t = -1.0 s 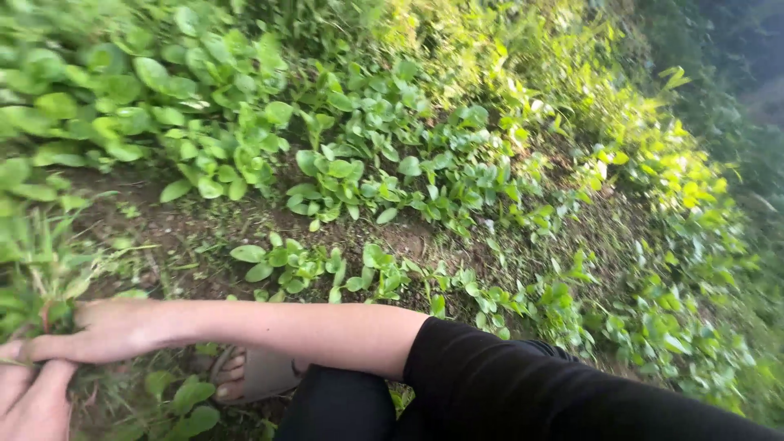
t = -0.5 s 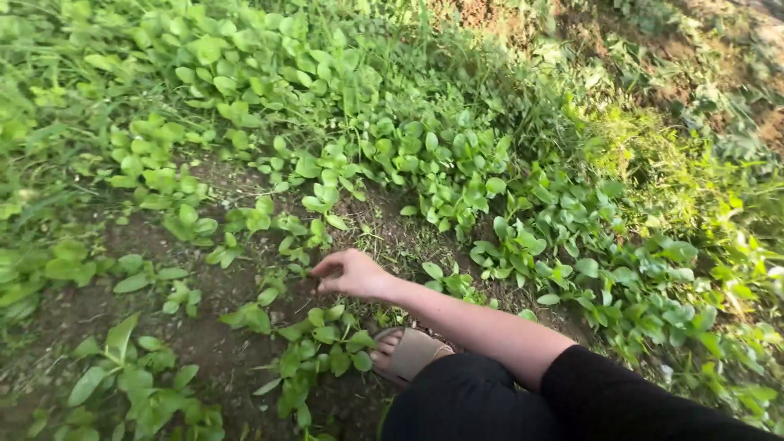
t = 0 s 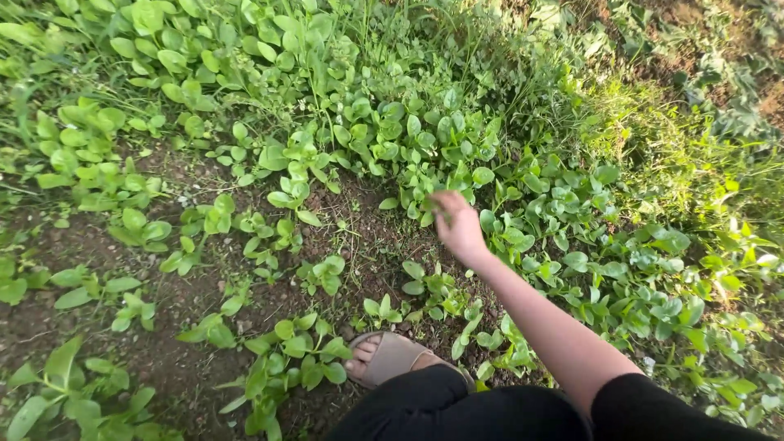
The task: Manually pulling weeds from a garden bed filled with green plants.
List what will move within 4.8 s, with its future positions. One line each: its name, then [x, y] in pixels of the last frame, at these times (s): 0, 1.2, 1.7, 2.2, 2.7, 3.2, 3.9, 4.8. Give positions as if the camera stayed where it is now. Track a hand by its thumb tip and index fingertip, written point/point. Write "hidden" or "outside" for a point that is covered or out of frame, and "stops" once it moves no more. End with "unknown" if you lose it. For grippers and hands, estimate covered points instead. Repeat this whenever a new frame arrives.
bunch of leafy green weeds: hidden [422, 190] [419, 142] [433, 150] [449, 132] [443, 136] [433, 118] [439, 97]
right hand: [436, 209]/[426, 199] [438, 203]/[420, 195] [422, 162]/[420, 146] [440, 170]/[432, 179] [434, 161]/[435, 165] [442, 142]/[432, 133] [429, 133]/[428, 128] [437, 125]/[434, 122]

